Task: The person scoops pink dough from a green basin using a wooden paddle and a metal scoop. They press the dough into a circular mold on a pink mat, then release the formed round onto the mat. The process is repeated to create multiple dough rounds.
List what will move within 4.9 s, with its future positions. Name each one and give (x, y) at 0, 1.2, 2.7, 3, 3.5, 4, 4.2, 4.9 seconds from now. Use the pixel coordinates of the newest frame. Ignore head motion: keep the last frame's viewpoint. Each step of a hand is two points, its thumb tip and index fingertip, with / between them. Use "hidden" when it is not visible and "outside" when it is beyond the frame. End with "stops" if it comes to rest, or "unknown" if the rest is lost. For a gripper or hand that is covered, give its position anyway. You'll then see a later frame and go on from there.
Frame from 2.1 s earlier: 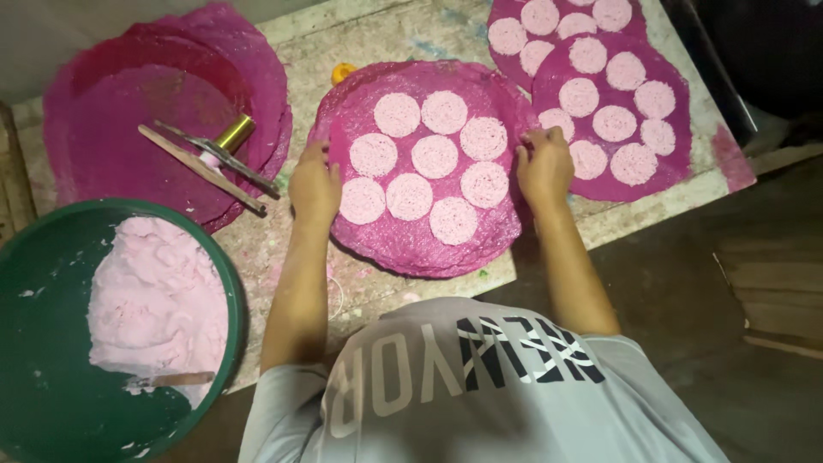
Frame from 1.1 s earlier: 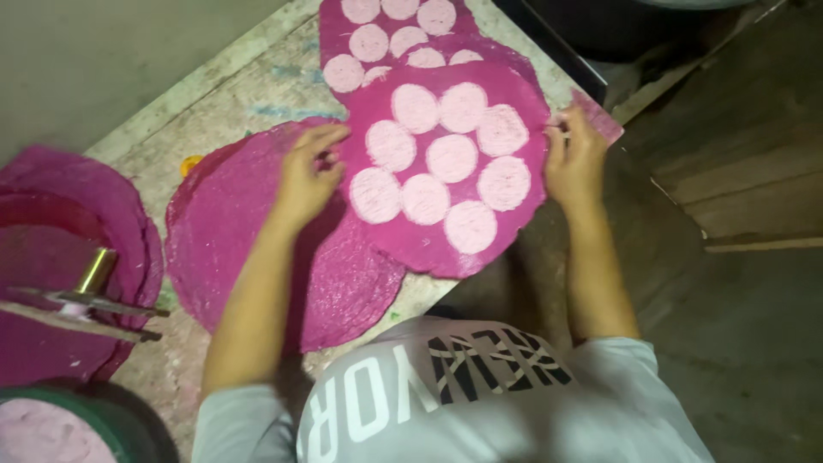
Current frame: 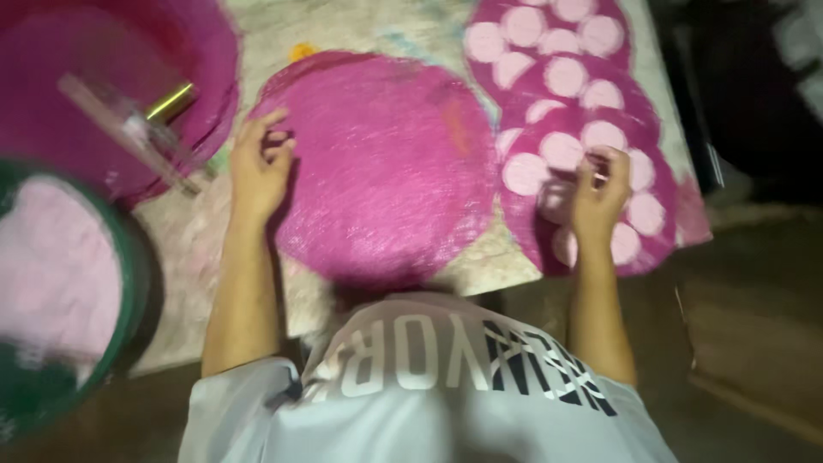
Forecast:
wooden press base with brass cylinder: (152, 129) (309, 111) (278, 195) (292, 204) (179, 351) outside outside outside
wooden press handle with white plunger: (129, 135) (320, 98) (277, 178) (293, 184) (203, 360) outside outside outside
left hand: (291, 147)/(289, 116) (282, 194)/(271, 193) (180, 134)/(202, 150) (204, 141)/(221, 156) (248, 323)/(255, 287) outside/(122, 440) outside outside
right hand: (583, 167)/(589, 156) (342, 130)/(327, 96) (319, 176)/(347, 188) (348, 167)/(382, 192) (268, 372)/(275, 286) outside (6, 406)/(2, 381) (16, 321)/(11, 301)

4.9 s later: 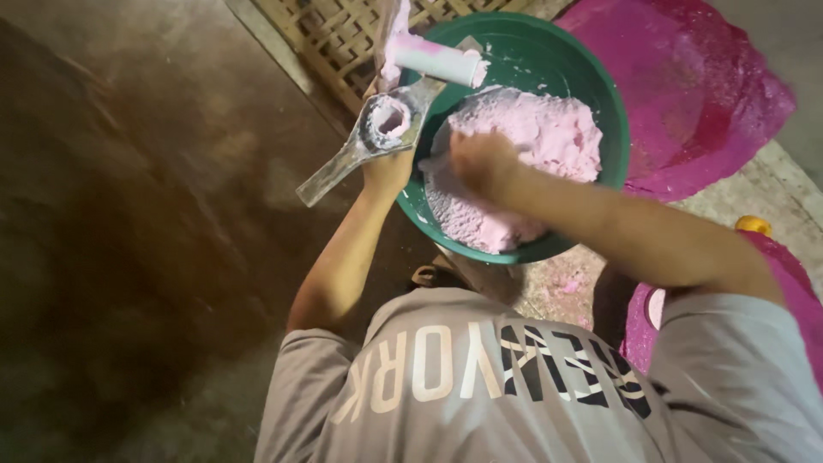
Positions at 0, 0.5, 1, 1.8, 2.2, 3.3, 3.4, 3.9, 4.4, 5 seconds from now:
wooden press base with brass cylinder: (386, 125) (391, 116) (432, 137) (464, 153) (477, 140) (478, 191) (483, 172) (494, 185) (493, 146) (491, 135)
wooden press handle with white plunger: (396, 45) (402, 45) (460, 63) (506, 73) (491, 34) (544, 133) (557, 115) (588, 130) (550, 56) (520, 42)
wooden-handled dough spatula: hidden hidden (569, 216) (599, 181) (561, 159) (559, 217) (546, 169) (541, 161) (536, 153) (514, 193)
left hand: (417, 122)/(395, 97) (420, 112)/(392, 77) (460, 134)/(445, 90) (496, 166)/(498, 137) (488, 141)/(493, 102) (496, 194)/(503, 146) (511, 208)/(517, 163) (525, 200)/(535, 164) (510, 144)/(492, 79) (483, 123)/(483, 46)
right hand: (461, 177)/(469, 164) (462, 190)/(454, 173) (617, 228)/(585, 211) (642, 230)/(640, 201) (572, 218)/(570, 181) (637, 252)/(628, 228) (611, 218)/(607, 198) (569, 225)/(569, 203) (559, 215)/(563, 165) (553, 233)/(542, 190)

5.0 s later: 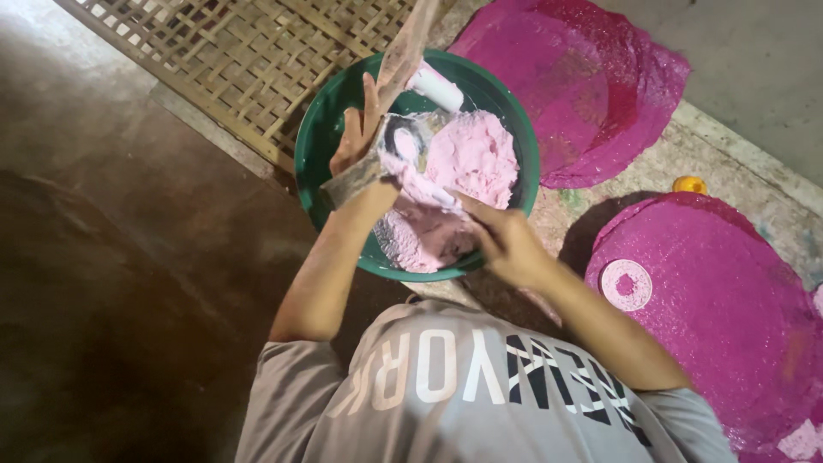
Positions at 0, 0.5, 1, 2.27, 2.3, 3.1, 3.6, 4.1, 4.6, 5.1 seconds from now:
wooden press base with brass cylinder: (401, 145) (333, 123) (519, 264) (680, 314) (677, 313) (683, 312) (729, 336) (772, 365) (781, 373) (783, 388)
wooden press handle with white plunger: (403, 62) (360, 45) (713, 258) (732, 321) (728, 320) (739, 334) (797, 375) outside outside outside
thin pale pink ring mold: (626, 284) (626, 284) (626, 284) (626, 284) (626, 284) (626, 284) (640, 301) (627, 303) (643, 290) (624, 280)
wooden-handled dough spatula: (437, 193) (460, 197) (424, 206) stops
left hand: (395, 137)/(368, 71) (373, 146)/(366, 124) (529, 288)/(549, 266) (657, 216)/(683, 223) (653, 214)/(679, 222) (625, 260)/(636, 265) (599, 318)/(623, 303) (604, 334)/(624, 273) (629, 322)/(648, 249) (589, 278)/(581, 243)
right hand: (477, 220)/(455, 183) (496, 215)/(469, 176) (718, 263)/(784, 190) (759, 372)/(699, 390) (754, 370)/(697, 388) (773, 382)/(697, 373) (781, 423)/(699, 374) (798, 452)/(732, 391) (805, 458)/(743, 393) outside/(739, 404)

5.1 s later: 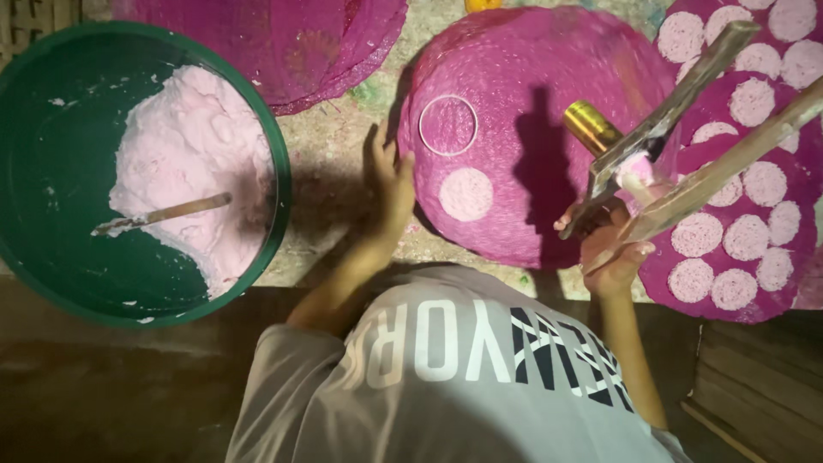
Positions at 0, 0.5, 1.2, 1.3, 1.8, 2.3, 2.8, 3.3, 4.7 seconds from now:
round pink mesh mat: (538, 135) (550, 121) stops
wooden press base with brass cylinder: (624, 161) (628, 159) (518, 166) (496, 192) (471, 144) (480, 131) (481, 138) (485, 121) (650, 157)
wooden press handle with white plunger: (701, 186) (696, 199) (583, 152) (546, 170) (503, 131) (510, 118) (512, 126) (510, 107) (711, 164)
thin pale pink ring mold: (447, 125) (462, 131) (468, 148) (468, 148) (468, 148) (468, 148) (468, 148) (468, 148) (480, 99)
left hand: (411, 146)/(383, 111) (443, 141)/(450, 123) (443, 78)/(486, 59) (416, 72)/(493, 49) (367, 49)/(392, 53) (394, 29)/(413, 46) (403, 34)/(422, 49) (400, 9)/(419, 33) (460, 102)/(473, 49)
right hand: (651, 251)/(596, 193) (654, 251)/(606, 194) (607, 211)/(548, 202) (587, 200)/(531, 208) (539, 155)/(543, 194) (541, 143)/(551, 172) (544, 146)/(551, 191) (539, 135)/(543, 168) (699, 227)/(654, 172)

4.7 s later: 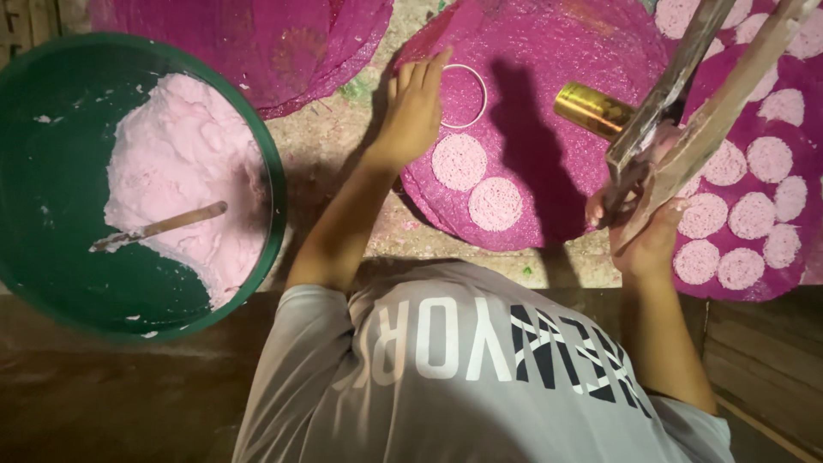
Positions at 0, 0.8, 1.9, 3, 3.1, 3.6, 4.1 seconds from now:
wooden press base with brass cylinder: (633, 139) (450, 96) (472, 89) (452, 284) (443, 357) outside (78, 369)
wooden press handle with white plunger: (694, 141) (470, 73) (497, 69) (499, 307) (485, 390) outside outside
left hand: (438, 99)/(445, 45) outside/(377, 18) outside/(422, 10) (480, 278)/(491, 255) (455, 349)/(471, 334) outside/(320, 406) (117, 389)/(128, 368)
right hand: (687, 208)/(639, 154) (510, 88)/(526, 128) (548, 76)/(560, 114) (560, 356)/(587, 289) (541, 380)/(562, 333) outside/(444, 452) outside

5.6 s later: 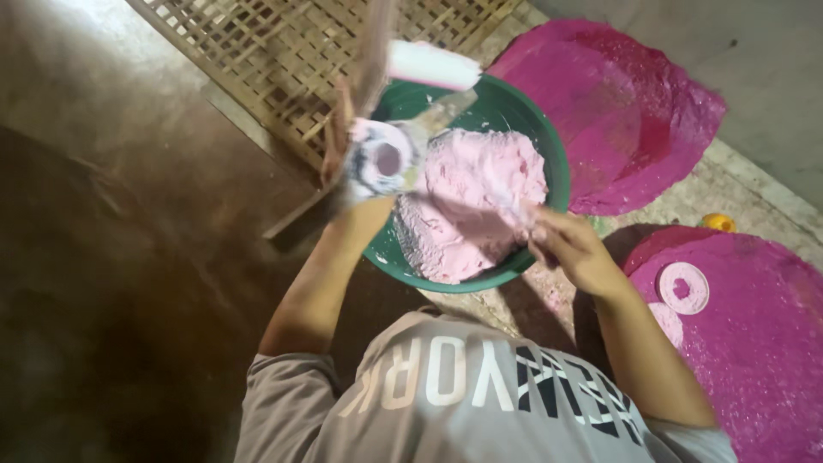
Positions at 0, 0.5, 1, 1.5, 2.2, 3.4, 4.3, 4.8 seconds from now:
wooden press base with brass cylinder: (383, 161) (416, 146) (382, 154) (369, 156) (425, 199) (421, 194) (391, 168) (389, 155)
wooden press handle with white plunger: (373, 58) (419, 64) (371, 78) (360, 99) (487, 130) (484, 129) (426, 102) (400, 70)
wooden-handled dough spatula: (514, 210) (465, 218) (487, 200) (509, 200) (544, 201) (493, 189) (498, 176) (476, 201)
left hand: (402, 145)/(385, 125) (407, 133)/(380, 81) (390, 144)/(359, 104) (387, 139)/(366, 115) (453, 214)/(446, 168) (449, 203)/(445, 173) (430, 177)/(418, 144) (423, 160)/(407, 127)
right hand: (533, 222)/(516, 196) (496, 229)/(482, 205) (526, 223)/(499, 201) (453, 217)/(436, 186) (584, 209)/(564, 196) (571, 208)/(556, 194) (559, 205)/(549, 187) (497, 227)/(479, 191)

